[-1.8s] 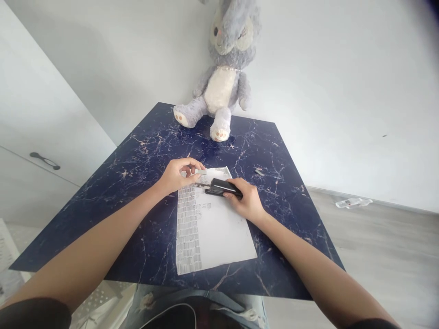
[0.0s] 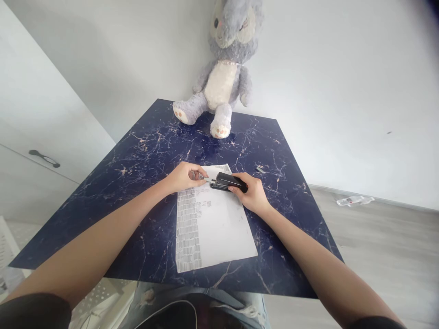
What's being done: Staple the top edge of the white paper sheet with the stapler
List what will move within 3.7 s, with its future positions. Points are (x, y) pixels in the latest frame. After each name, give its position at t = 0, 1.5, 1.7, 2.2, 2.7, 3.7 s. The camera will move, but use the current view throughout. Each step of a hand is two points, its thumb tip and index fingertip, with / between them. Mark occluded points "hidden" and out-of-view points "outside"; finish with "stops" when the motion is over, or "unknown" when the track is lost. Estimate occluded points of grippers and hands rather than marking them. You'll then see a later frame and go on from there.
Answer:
black stapler with orange button: (229, 183) (219, 194) (216, 198) (264, 214) (180, 191) (181, 193)
white paper sheet: (213, 219) (213, 219) (213, 219) (254, 232) (168, 213) (165, 211)
small strip of staples: (260, 166) (260, 166) (260, 166) hidden hidden (175, 134)
left hand: (207, 183)/(207, 178) (206, 182)/(207, 170) (191, 152)/(196, 156) (216, 182)/(222, 182) (111, 137)/(118, 139) (137, 130)/(129, 152)
right hand: (231, 186)/(230, 178) (220, 202)/(220, 192) (221, 206)/(211, 189) (265, 221)/(260, 207) (183, 201)/(179, 191) (176, 140)/(178, 140)

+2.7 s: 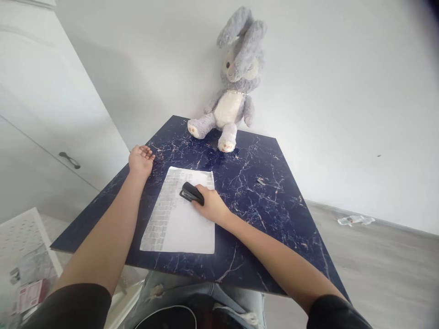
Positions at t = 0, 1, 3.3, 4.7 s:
black stapler with orange button: (193, 194) (194, 195) (194, 195) (258, 181)
white paper sheet: (183, 211) (182, 209) (182, 209) (211, 221)
left hand: (138, 145)/(144, 147) (163, 142)/(153, 158) (171, 148)/(160, 159) (225, 192)/(226, 181)
right hand: (195, 203)/(192, 194) (190, 151)/(192, 151) (200, 210)/(199, 195) (259, 182)/(260, 173)

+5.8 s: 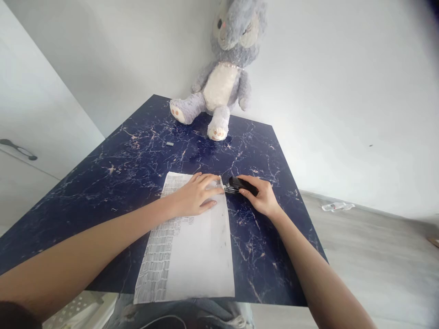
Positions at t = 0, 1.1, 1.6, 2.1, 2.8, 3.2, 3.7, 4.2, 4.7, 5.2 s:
black stapler with orange button: (239, 186) (233, 188) (230, 187) (228, 189) (246, 177) (228, 187) (230, 181) (217, 188) (217, 189) (217, 193)
white paper sheet: (191, 233) hidden (193, 236) (192, 236) (197, 232) (201, 229) (207, 223) (212, 219) (209, 216) (209, 216)
right hand: (240, 188)/(236, 178) (230, 181)/(225, 181) (227, 183)/(224, 182) (220, 188)/(222, 183) (247, 179)/(252, 179) (228, 187)/(232, 192) (228, 186)/(233, 183) (217, 195)/(218, 186) (227, 198)/(218, 182) (236, 192)/(223, 183)

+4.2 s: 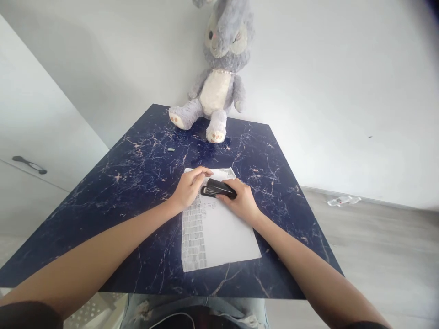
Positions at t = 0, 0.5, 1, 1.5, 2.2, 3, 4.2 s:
left hand: (206, 173)/(214, 176) (209, 172)/(216, 178) (204, 165)/(215, 176) (205, 165)/(215, 178) (204, 165)/(212, 171) (210, 175)/(211, 170) (192, 164)/(193, 164)
right hand: (219, 195)/(219, 187) (229, 198)/(220, 183) (237, 191)/(224, 183) (241, 198)/(224, 184) (229, 197)/(218, 187) (234, 191)/(219, 183) (251, 174)/(247, 172)

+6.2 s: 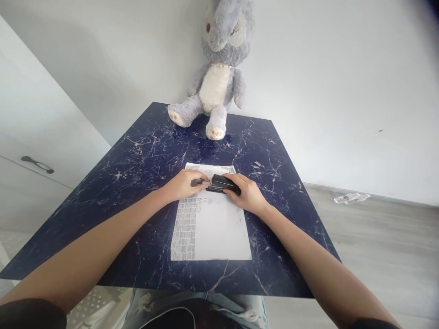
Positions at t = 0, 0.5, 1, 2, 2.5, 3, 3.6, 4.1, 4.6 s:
black stapler with orange button: (223, 185) (223, 184) (225, 185) (253, 167) (241, 179) (238, 183) (232, 184) (232, 184) (234, 180)
white paper sheet: (211, 212) (211, 212) (211, 212) (202, 216) (198, 218) (195, 221) stops
left hand: (208, 185)/(210, 182) (207, 185)/(209, 182) (203, 191)/(211, 178) (207, 187)/(203, 186) (212, 196)/(225, 185) (208, 198)/(229, 191) unknown
right hand: (227, 189)/(222, 177) (228, 190)/(222, 177) (227, 190)/(225, 180) (252, 170)/(254, 163) (237, 183)/(237, 173) (236, 188)/(235, 178) (228, 180)/(221, 174) (224, 186)/(221, 177) (229, 179)/(233, 171)

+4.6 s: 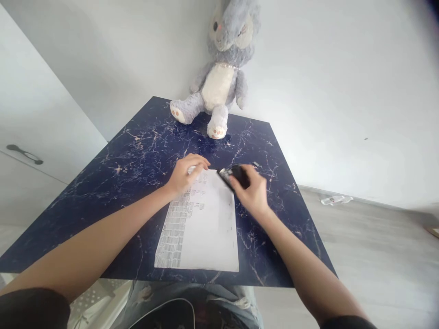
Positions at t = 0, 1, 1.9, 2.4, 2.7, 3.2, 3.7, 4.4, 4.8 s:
black stapler with orange button: (235, 178) (260, 201) (260, 201) (190, 184) (221, 188) (218, 181) (218, 181) (217, 182) (217, 175)
white paper sheet: (199, 218) (247, 221) (161, 204) (171, 208) (208, 210) stops
left hand: (204, 166)/(208, 173) (182, 152)/(185, 158) (118, 136)/(119, 139) (138, 133)/(140, 140) (191, 157)/(195, 164) (192, 158)/(200, 164) (192, 157)/(201, 164) (193, 156)/(201, 161) (209, 165)/(207, 162)
right hand: (231, 177)/(235, 169) (251, 180)/(250, 165) (160, 160)/(160, 148) (184, 173)/(168, 169) (214, 179)/(202, 173) (222, 187)/(218, 176) (237, 182)/(223, 170) (224, 186)/(219, 176) (229, 184)/(217, 177)

